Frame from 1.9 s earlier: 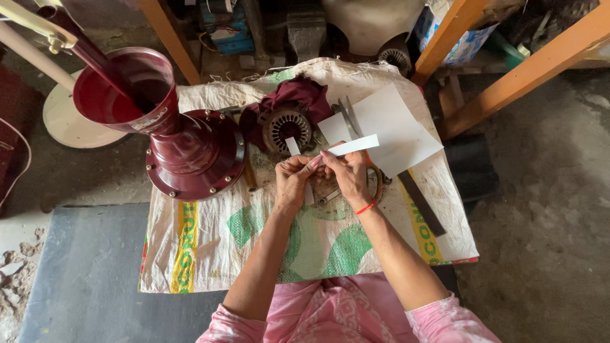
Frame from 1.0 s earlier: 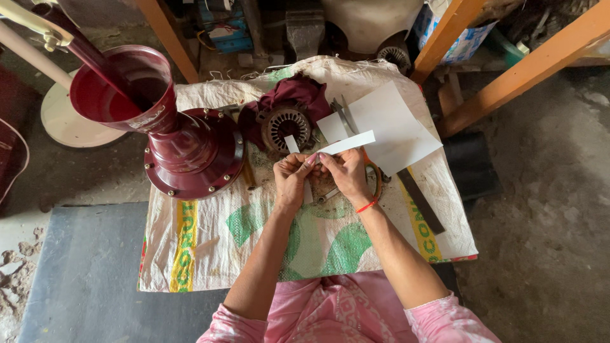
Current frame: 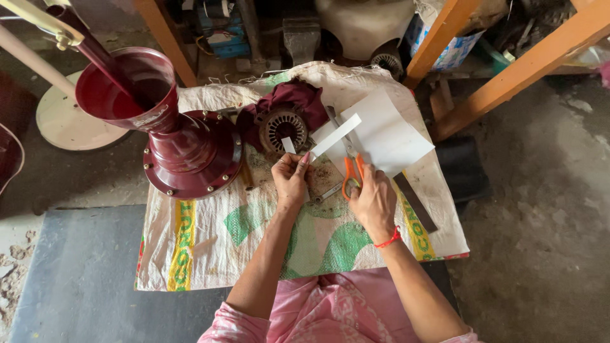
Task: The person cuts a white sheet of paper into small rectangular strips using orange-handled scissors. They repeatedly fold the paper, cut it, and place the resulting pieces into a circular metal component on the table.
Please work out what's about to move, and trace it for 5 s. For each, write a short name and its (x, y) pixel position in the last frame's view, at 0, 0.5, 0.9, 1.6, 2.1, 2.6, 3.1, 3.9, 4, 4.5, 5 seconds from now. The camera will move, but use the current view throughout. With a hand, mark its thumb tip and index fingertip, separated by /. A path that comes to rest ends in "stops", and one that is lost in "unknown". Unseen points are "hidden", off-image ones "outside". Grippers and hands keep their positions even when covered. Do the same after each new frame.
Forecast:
orange-handled scissors: (355, 160) (379, 206) (344, 186) (337, 184) (335, 184) (334, 183) (335, 184) (344, 180) (356, 165) (368, 157) (371, 154)
white paper strip: (335, 137) (331, 133) (336, 136) (338, 137) (344, 141) (344, 141) (345, 142) (338, 149) (338, 149) (338, 149) (326, 157)
right hand: (355, 185)/(367, 165) (392, 237)/(394, 216) (358, 206)/(356, 206) (353, 204)/(351, 209) (346, 205)/(344, 201) (345, 204)/(342, 200) (345, 205)/(348, 207) (357, 204)/(357, 198) (358, 191)/(367, 184) (366, 162)/(376, 165) (334, 156)/(332, 148)

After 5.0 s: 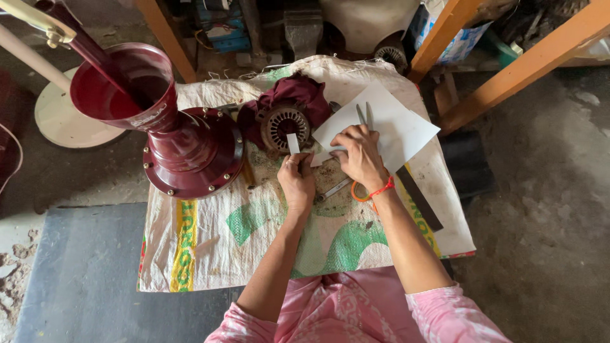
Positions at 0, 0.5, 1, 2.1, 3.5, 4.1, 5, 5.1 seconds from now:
white paper strip: (329, 155) (331, 156) (330, 159) (339, 147) (335, 139) stops
right hand: (337, 154)/(335, 146) (338, 160)/(339, 150) (343, 153)/(337, 151) (325, 155)/(325, 156) (321, 153)/(321, 153) (320, 153)/(319, 153) stops

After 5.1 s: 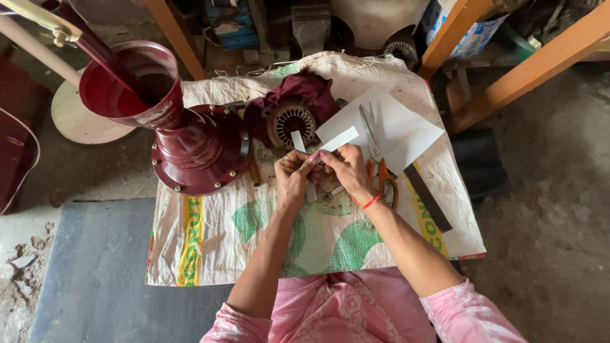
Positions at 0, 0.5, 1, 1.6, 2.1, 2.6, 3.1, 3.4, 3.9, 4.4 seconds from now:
orange-handled scissors: (377, 155) (372, 159) (378, 183) (352, 190) (336, 182) (335, 182) (336, 182) stops
right hand: (321, 153)/(319, 155) (362, 194)/(377, 174) (390, 218)/(400, 194) (369, 211)/(364, 213) (351, 204)/(348, 203) (350, 204)/(347, 205) (350, 202)/(349, 206) (353, 208)/(348, 205) stops

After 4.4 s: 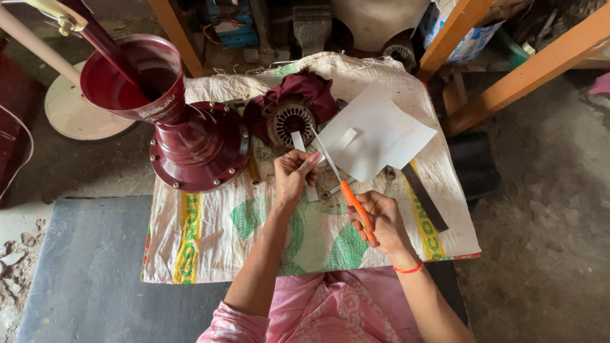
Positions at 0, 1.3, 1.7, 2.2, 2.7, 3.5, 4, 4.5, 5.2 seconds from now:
orange-handled scissors: (343, 184) (386, 145) stops
left hand: (315, 156)/(314, 162) (312, 155)/(308, 156) (318, 158)/(318, 162) (321, 157)/(317, 160) (319, 156)/(316, 161) (320, 157)/(317, 157) (318, 156)/(315, 160) (318, 158)/(316, 160) (323, 168)/(321, 157)
right hand: (356, 210)/(354, 203) (343, 148)/(357, 128) (348, 133)/(353, 135) (342, 134)/(345, 135) (327, 151)/(334, 140) (328, 148)/(326, 146) (326, 150)/(323, 150) (322, 156)/(322, 153) (325, 151)/(326, 151)

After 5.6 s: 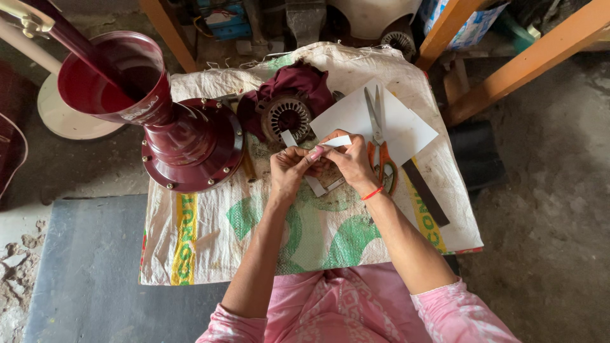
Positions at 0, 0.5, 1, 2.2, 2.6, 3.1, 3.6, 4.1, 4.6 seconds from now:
orange-handled scissors: (377, 142) (377, 142) (377, 142) (377, 148) (377, 155) (358, 187) (334, 181) stops
white paper strip: (332, 144) (333, 144) (332, 146) (323, 143) (320, 141) (316, 137) (319, 143) stops
left hand: (315, 152)/(316, 154) (316, 153)/(313, 157) (314, 152)/(312, 156) (309, 152)/(305, 157) (306, 151)/(303, 156) (302, 150)/(300, 153) (303, 153)/(301, 157) stops
right hand: (319, 148)/(320, 147) (319, 150)/(319, 148) (318, 151)/(317, 149) (360, 179)/(375, 163) (364, 180)/(381, 162) (363, 222)/(369, 199) (349, 201)/(344, 198) (343, 198)/(340, 198) (346, 202)/(342, 199)

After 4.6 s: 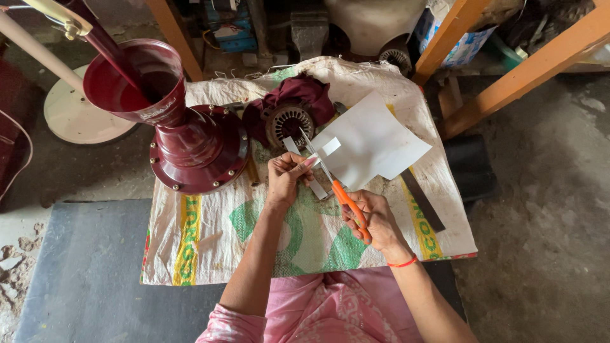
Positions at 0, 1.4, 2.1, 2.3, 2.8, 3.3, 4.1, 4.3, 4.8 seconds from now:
orange-handled scissors: (335, 183) (372, 152) stops
white paper strip: (326, 150) (332, 156) (339, 158) (339, 158) (324, 153) (327, 154) stops
left hand: (310, 160)/(307, 164) (305, 159)/(302, 159) (308, 156)/(304, 157) (315, 158)/(310, 159) (317, 156)/(312, 160) (319, 154)/(316, 159) (321, 159)/(320, 158) (323, 160)/(321, 160) (323, 168)/(322, 158)
right hand: (349, 205)/(345, 203) (379, 170)/(381, 162) (341, 169)/(343, 157) (338, 160)/(346, 156) (331, 154)/(329, 151) (327, 159)/(326, 153) (331, 156)/(325, 153) (327, 156)/(325, 155) (328, 152)/(331, 155)

